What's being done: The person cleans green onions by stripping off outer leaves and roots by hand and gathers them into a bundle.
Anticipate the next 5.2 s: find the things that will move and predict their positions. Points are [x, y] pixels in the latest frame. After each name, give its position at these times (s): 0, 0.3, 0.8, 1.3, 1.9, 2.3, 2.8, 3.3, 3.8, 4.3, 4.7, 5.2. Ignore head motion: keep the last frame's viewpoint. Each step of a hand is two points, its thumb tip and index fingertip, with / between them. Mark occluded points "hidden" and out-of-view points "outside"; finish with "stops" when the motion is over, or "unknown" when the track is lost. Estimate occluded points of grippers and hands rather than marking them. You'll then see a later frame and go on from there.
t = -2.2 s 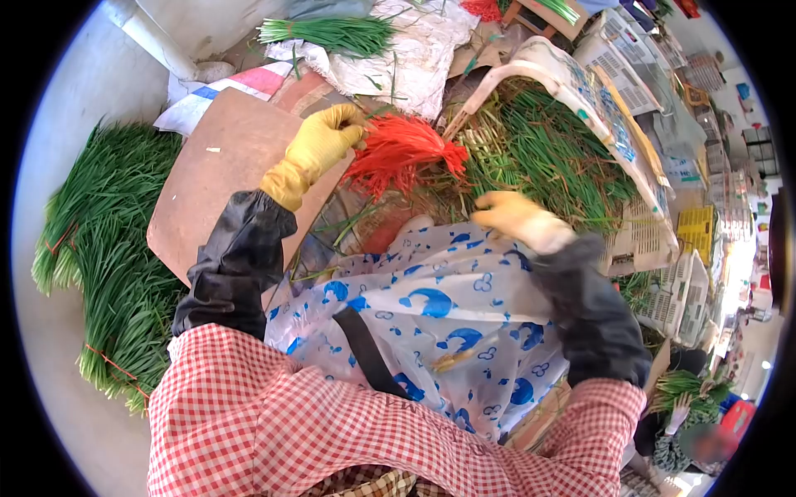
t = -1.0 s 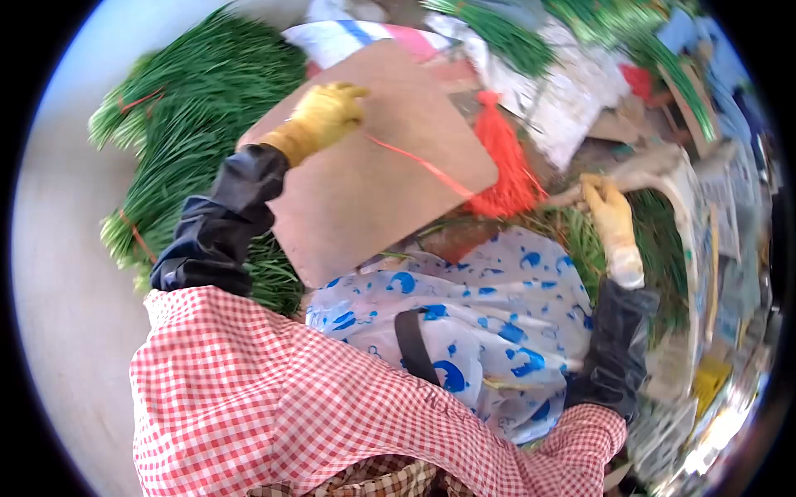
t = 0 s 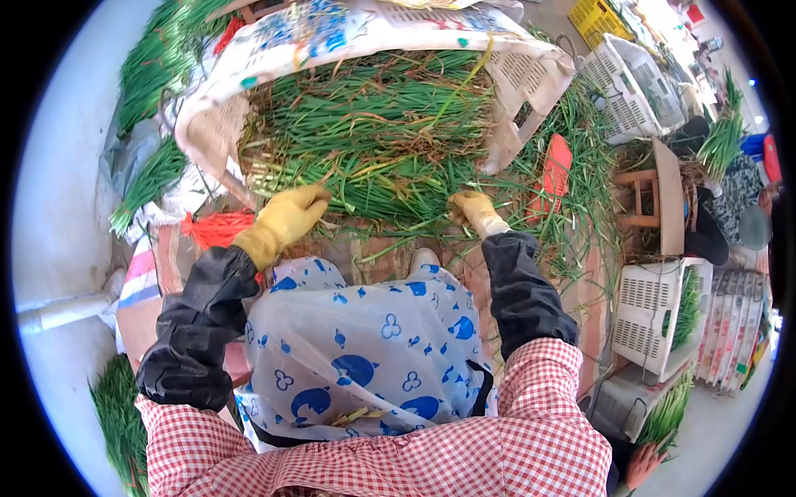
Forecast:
bunch of green onions: hidden [441, 99] [448, 96] [455, 132] [440, 142] [430, 165] [452, 100] [445, 132] [424, 131] [553, 203] [593, 260] [557, 247]
left hand: [324, 205]/[324, 198] [415, 145]/[426, 99] [402, 102]/[394, 73] [408, 142]/[426, 113] [458, 181]/[477, 124] [442, 185]/[480, 158] [451, 107]/[450, 84] [458, 165]/[493, 111] [448, 164]/[468, 122] [387, 157]/[380, 127] [566, 191]/[569, 193] [552, 159]/[550, 165]
right hand: [451, 196]/[449, 202] [468, 155]/[464, 156] [491, 134]/[483, 126] [498, 131]/[482, 122] [499, 156]/[482, 143] [495, 190]/[481, 172] [505, 189]/[482, 182] [532, 153]/[497, 122] [485, 124]/[498, 120] [634, 136]/[633, 120] [657, 117]/[632, 105] [635, 161]/[582, 153]

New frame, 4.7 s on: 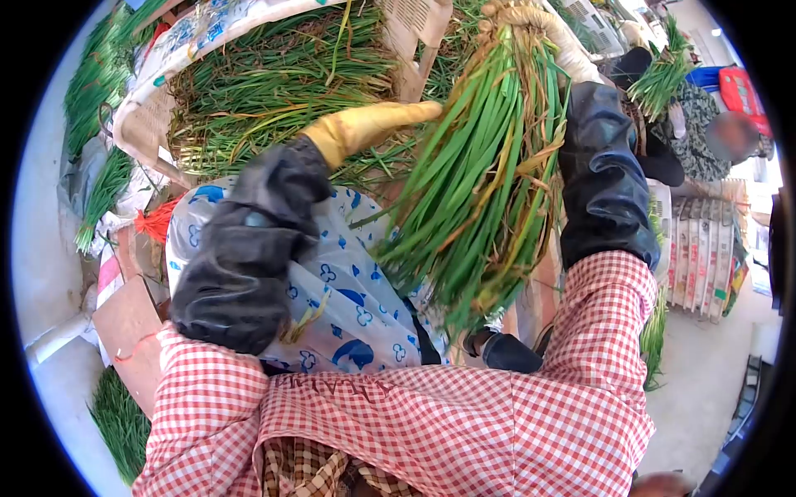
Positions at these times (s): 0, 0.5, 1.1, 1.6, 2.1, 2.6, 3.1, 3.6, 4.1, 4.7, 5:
bunch of green onions: [483, 168] [438, 160] [417, 148] [448, 135] [460, 206] [479, 176] [554, 166] [425, 211] [455, 236] [396, 227] [425, 195]
left hand: [422, 102]/[440, 108] [410, 80]/[424, 89] [400, 76]/[412, 82] [410, 83]/[436, 89] [399, 211]/[385, 198] [395, 197]/[381, 192] [493, 206]/[496, 243] [427, 219]/[431, 222] [445, 255]/[433, 265] [309, 317]/[294, 297] [394, 189]/[384, 177]
right hand: [518, 17]/[494, 15] [520, 70]/[468, 76] [386, 235]/[392, 208] [472, 258]/[469, 250] [523, 195]/[516, 170] [519, 169]/[520, 154] [628, 164]/[627, 156] [463, 275]/[457, 250] [477, 228]/[444, 205] [449, 189]/[437, 190] [438, 226]/[427, 232]

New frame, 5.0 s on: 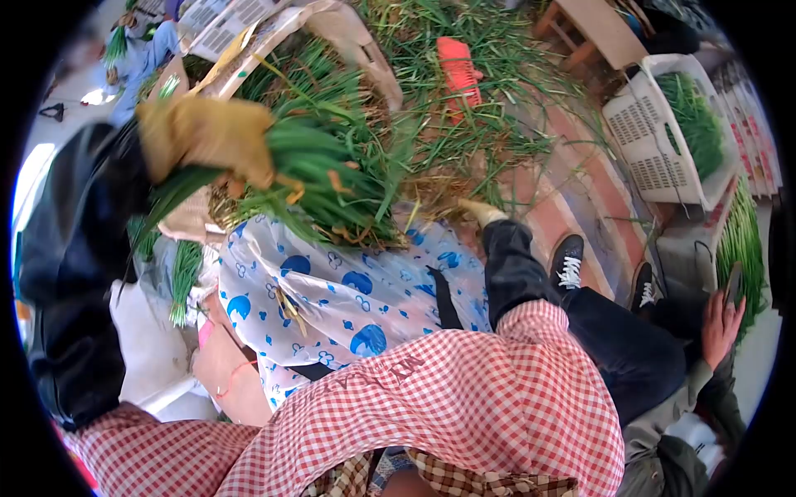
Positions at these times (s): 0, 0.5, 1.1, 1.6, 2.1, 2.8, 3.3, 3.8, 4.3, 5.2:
bunch of green onions: [313, 176] [372, 158] [318, 256] [312, 269] [289, 275] [301, 275] [283, 289] [306, 271] [289, 282] [282, 275]
left hand: [268, 186]/[278, 180] [253, 193]/[303, 134] [263, 364]/[264, 332] [270, 367]/[256, 341] [266, 356]/[245, 327] [262, 361]/[247, 335] [261, 360]/[245, 332] [260, 359]/[248, 331] [272, 364]/[250, 336] [287, 357]/[243, 335]
right hand: [459, 196]/[458, 206] [495, 158]/[435, 138] [450, 125]/[444, 136] [394, 80]/[399, 100] [290, 197]/[305, 203] [475, 108]/[479, 92] [278, 199]/[282, 187] [398, 82]/[417, 78] [271, 155]/[281, 154] [342, 207]/[347, 210]

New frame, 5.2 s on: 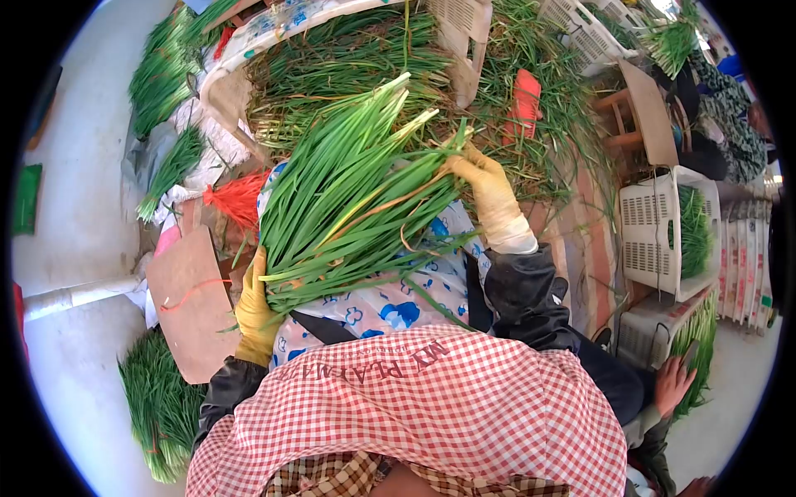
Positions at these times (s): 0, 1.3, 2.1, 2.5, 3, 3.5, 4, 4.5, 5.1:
bunch of green onions: [348, 199] [356, 205] [356, 207] [381, 125] [471, 52] [356, 234] [353, 237] [362, 248] [366, 239]
left hand: [294, 292]/[260, 249] [289, 291]/[263, 252] [269, 289]/[257, 247] [349, 91]/[379, 68] outside/[398, 18] [262, 319]/[275, 325] [260, 326]/[275, 328] [253, 302]/[271, 295] [257, 308]/[272, 303]
right hand: [452, 162]/[444, 168] [497, 114]/[503, 115] [563, 141]/[563, 148] [448, 234]/[450, 232] [497, 166]/[469, 153] [528, 133]/[526, 148] [432, 120]/[446, 123] [392, 124]/[378, 135] [499, 92]/[489, 94]

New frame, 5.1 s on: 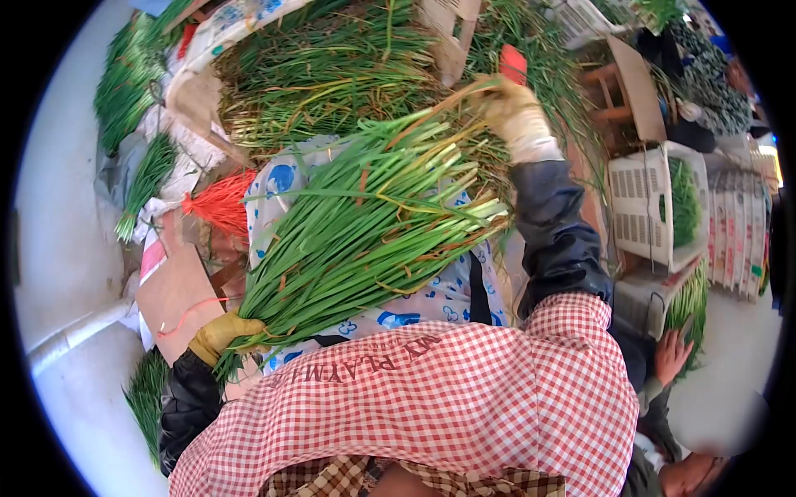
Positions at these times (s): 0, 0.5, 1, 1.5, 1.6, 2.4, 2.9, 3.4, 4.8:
bunch of green onions: [363, 236] [350, 230] [388, 232] stops
single green onion: hidden hidden [349, 121] [351, 44] [347, 65] [372, 95] [483, 24] [499, 54] [488, 53]
single green onion: hidden hidden hidden hidden hidden [471, 129] [523, 54] [522, 75] [486, 23]
left hand: [261, 327]/[274, 317] [260, 335]/[270, 315] [202, 317]/[207, 287] [371, 82]/[376, 86] [362, 94]/[355, 91] [374, 109]/[375, 106] [501, 44]/[506, 46] [510, 74]/[514, 100] [484, 55]/[504, 82]
right hand: [496, 75]/[485, 77] [533, 133]/[541, 139] [427, 87]/[419, 84] [545, 39]/[513, 32] [559, 89]/[556, 89] [489, 127]/[485, 127] [529, 54]/[514, 52] [597, 36]/[579, 25] [466, 116]/[470, 113]

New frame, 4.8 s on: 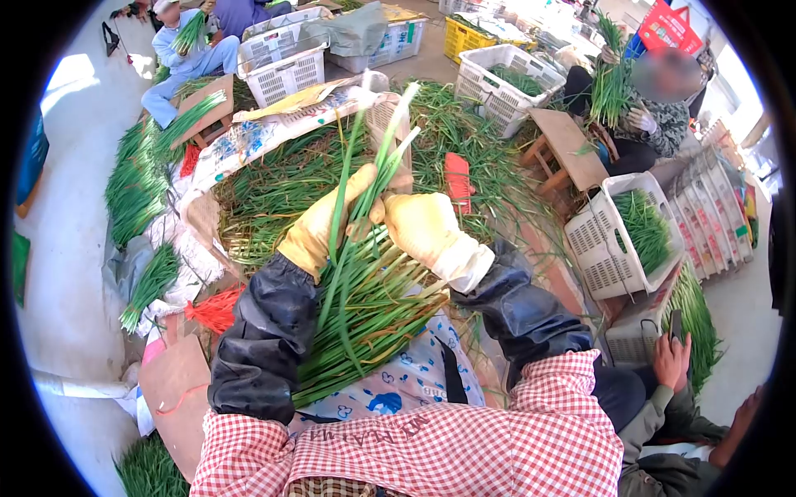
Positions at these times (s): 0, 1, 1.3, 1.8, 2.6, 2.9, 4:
single green onion: [383, 168] [359, 172] [288, 142] [406, 179] [386, 187] [398, 185] [418, 203]
single green onion: [384, 147] [339, 162] [308, 154] [389, 170] [360, 184] [374, 189] [418, 190]
left hand: [376, 170]/[403, 184] [357, 174]/[361, 175] [301, 129]/[324, 136] [402, 184]/[414, 187] [377, 198]/[376, 193] [385, 206]/[388, 205] [377, 232]/[387, 230]
right hand: [390, 215]/[393, 213] [350, 226]/[350, 224] [376, 235]/[379, 237] [426, 135]/[394, 142] [397, 196]/[394, 199] [400, 196]/[403, 196] [512, 122]/[488, 138]

